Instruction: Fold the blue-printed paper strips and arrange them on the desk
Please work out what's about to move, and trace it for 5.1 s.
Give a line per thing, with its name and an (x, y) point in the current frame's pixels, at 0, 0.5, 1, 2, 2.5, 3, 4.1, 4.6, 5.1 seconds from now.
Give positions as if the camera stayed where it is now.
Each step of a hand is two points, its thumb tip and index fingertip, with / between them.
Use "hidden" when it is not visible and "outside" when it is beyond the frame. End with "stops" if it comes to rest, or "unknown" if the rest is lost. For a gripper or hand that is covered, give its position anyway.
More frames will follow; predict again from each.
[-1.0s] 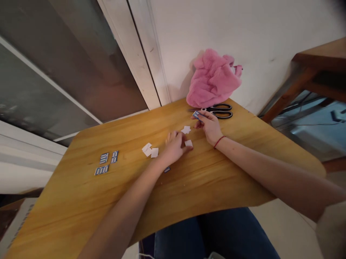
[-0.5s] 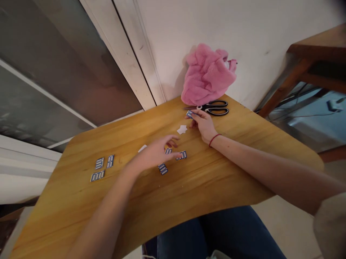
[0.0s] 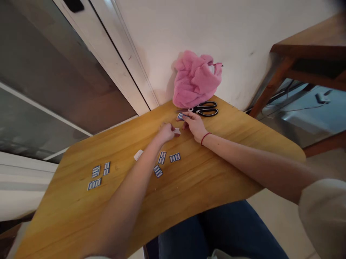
folded blue-printed paper strip: (181, 116) (181, 116) (180, 116) (179, 116) (179, 117) (179, 117) (180, 118) (183, 124) (183, 125)
folded blue-printed paper strip: (177, 130) (177, 131) (176, 130) hidden hidden hidden (157, 137) stops
small bunch of blue-printed paper strips: (138, 155) (138, 155) (138, 155) hidden hidden hidden (131, 155) (137, 162) (138, 159)
left hand: (179, 135)/(174, 131) (178, 136)/(174, 130) (178, 135)/(175, 128) (160, 132)/(164, 127) (170, 135)/(169, 127) (170, 136)/(176, 135) (134, 155)/(130, 151) (131, 164)/(138, 158) (138, 156)/(136, 155)
right hand: (182, 116)/(180, 115) (182, 116)/(180, 116) (181, 117)/(180, 116) (180, 116)/(180, 116) (181, 116)/(180, 116) (180, 117)/(179, 116) (182, 118)/(180, 118) (183, 121)/(181, 122) (181, 124)/(177, 126)

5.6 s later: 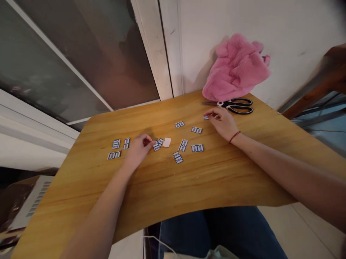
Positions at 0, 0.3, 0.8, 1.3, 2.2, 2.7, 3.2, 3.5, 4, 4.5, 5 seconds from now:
small bunch of blue-printed paper strips: (157, 145) (156, 144) (153, 145) (156, 147) (165, 153) (171, 154) (180, 155) (182, 155) (179, 153) (180, 153) (188, 137)
folded blue-printed paper strip: (178, 158) (178, 158) (178, 158) (178, 158) (178, 157) (181, 153) (180, 152) (180, 153) (180, 151) (180, 153) (188, 137)
left hand: (156, 141)/(152, 144) (157, 144)/(152, 142) (154, 146)/(152, 143) (156, 147)/(159, 144) (167, 156)/(168, 148) (174, 156)/(177, 148) (184, 157)/(181, 151) (185, 158)/(182, 152) (184, 157)/(181, 151) (186, 159)/(178, 152) (170, 148)/(170, 140)
right hand: (210, 116)/(204, 117) (209, 116)/(204, 117) (209, 116)/(203, 118) (210, 117)/(203, 117) (179, 162)/(176, 156) (182, 155)/(181, 155) (184, 150)/(176, 149) (183, 151)/(175, 149) (184, 152)/(178, 147) (182, 155)/(181, 151) (188, 136)/(189, 136)

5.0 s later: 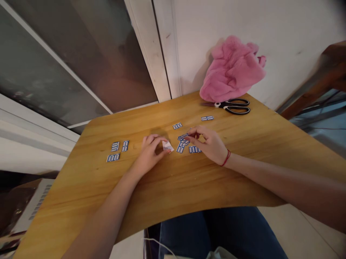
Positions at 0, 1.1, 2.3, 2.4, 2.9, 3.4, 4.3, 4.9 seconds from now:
folded blue-printed paper strip: (195, 150) (195, 150) (195, 150) (195, 150) (195, 150) (195, 150) (173, 148) (177, 159)
small bunch of blue-printed paper strips: (184, 138) (178, 156) (179, 152) (182, 143) (188, 133) (194, 125) (185, 135) (181, 146)
folded blue-printed paper strip: (184, 138) (177, 156) (179, 152) (181, 143) (188, 133) (193, 125) (184, 135) (181, 146)
left hand: (168, 150)/(167, 141) (170, 152)/(173, 154) (167, 145)/(167, 142) (164, 144)/(163, 138) (161, 143)/(162, 143) (178, 143)/(178, 136) (170, 151)/(169, 151) (177, 158)/(174, 158)
right hand: (185, 137)/(186, 138) (178, 156)/(180, 158) (180, 151)/(181, 154) (183, 143)/(184, 146) (189, 133)/(189, 135) (194, 123)/(196, 127) (188, 134)/(184, 134) (185, 144)/(179, 144)

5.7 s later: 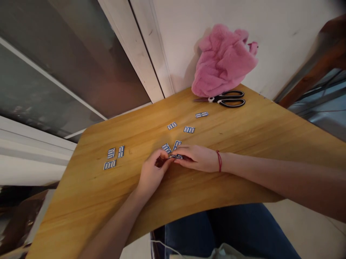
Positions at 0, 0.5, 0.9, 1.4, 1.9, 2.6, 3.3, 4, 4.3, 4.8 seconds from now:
folded blue-printed paper strip: (176, 157) (176, 161) (177, 162) (175, 163) (176, 162) (121, 161) stops
small bunch of blue-printed paper strips: (177, 156) (176, 161) (177, 162) (175, 163) (176, 162) (121, 161) stops
folded blue-printed paper strip: (167, 148) (167, 148) (167, 148) (167, 148) (167, 148) (167, 148) (167, 148) (166, 149) (164, 149) (172, 153)
left hand: (172, 158)/(168, 161) (173, 163)/(169, 165) (174, 165)/(170, 165) (173, 167)/(172, 164) (174, 166)/(173, 166) (121, 162)/(118, 162) (123, 162)/(119, 157) (166, 152)/(163, 146) (164, 149)/(161, 148) (173, 151)/(169, 151)
right hand: (177, 160)/(170, 159) (180, 163)/(173, 159) (180, 163)/(177, 161) (180, 164)/(177, 160) (180, 163)/(178, 161) (179, 154)/(177, 155) (179, 152)/(178, 155) (175, 149)/(178, 139) (176, 153)/(178, 145) (180, 153)/(175, 145)

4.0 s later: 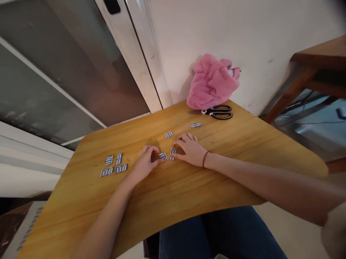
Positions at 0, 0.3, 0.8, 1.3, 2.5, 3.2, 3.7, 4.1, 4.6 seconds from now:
folded blue-printed paper strip: (196, 125) (196, 125) (196, 125) (196, 125) (196, 125) (197, 124) (194, 118) (195, 119) (197, 119)
folded blue-printed paper strip: (163, 156) (162, 156) (169, 159) (166, 158) (168, 159) (168, 159) (163, 155) (163, 155) (178, 136)
folded blue-printed paper strip: (173, 154) (174, 155) (175, 156) (188, 128) hidden (197, 124) (193, 116) (194, 117) (196, 116)
left hand: (163, 159)/(160, 153) (162, 156)/(158, 155) (170, 158)/(166, 158) (167, 157)/(165, 157) (169, 157)/(165, 159) (168, 157)/(166, 159) (164, 154)/(162, 154) (164, 153)/(164, 152) (178, 136)/(177, 136)
right hand: (172, 156)/(175, 147) (172, 160)/(174, 152) (176, 160)/(171, 152) (184, 132)/(187, 123) (193, 123)/(192, 114) (196, 125)/(196, 124) (192, 117)/(193, 118) stops

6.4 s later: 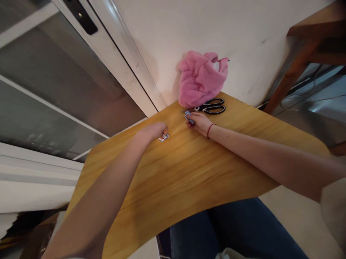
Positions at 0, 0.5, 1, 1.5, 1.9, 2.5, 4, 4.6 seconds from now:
folded blue-printed paper strip: (189, 118) (189, 118) (184, 122) (169, 154) (167, 158) stops
folded blue-printed paper strip: hidden (166, 134) (161, 140) (166, 157) (165, 159) (168, 158) stops
folded blue-printed paper strip: (163, 137) (164, 137) (161, 140) (166, 157) (165, 159) (168, 158) stops
folded blue-printed paper strip: (163, 137) (164, 137) (161, 140) (167, 157) (166, 158) (169, 158) stops
folded blue-printed paper strip: (187, 114) (187, 115) (183, 120) (169, 154) (169, 157) stops
left hand: (162, 137)/(164, 136) (162, 138)/(165, 134) (163, 141)/(159, 137) (169, 159)/(165, 161) (168, 159)/(164, 159) (168, 161)/(169, 162) (169, 163)/(168, 163) (166, 160)/(167, 160)
right hand: (186, 115)/(187, 117) (185, 115)/(187, 117) (181, 121)/(184, 123) (170, 152)/(169, 158) (171, 160)/(172, 162) (173, 161)/(164, 152) (173, 160)/(172, 158) (170, 161)/(170, 155)

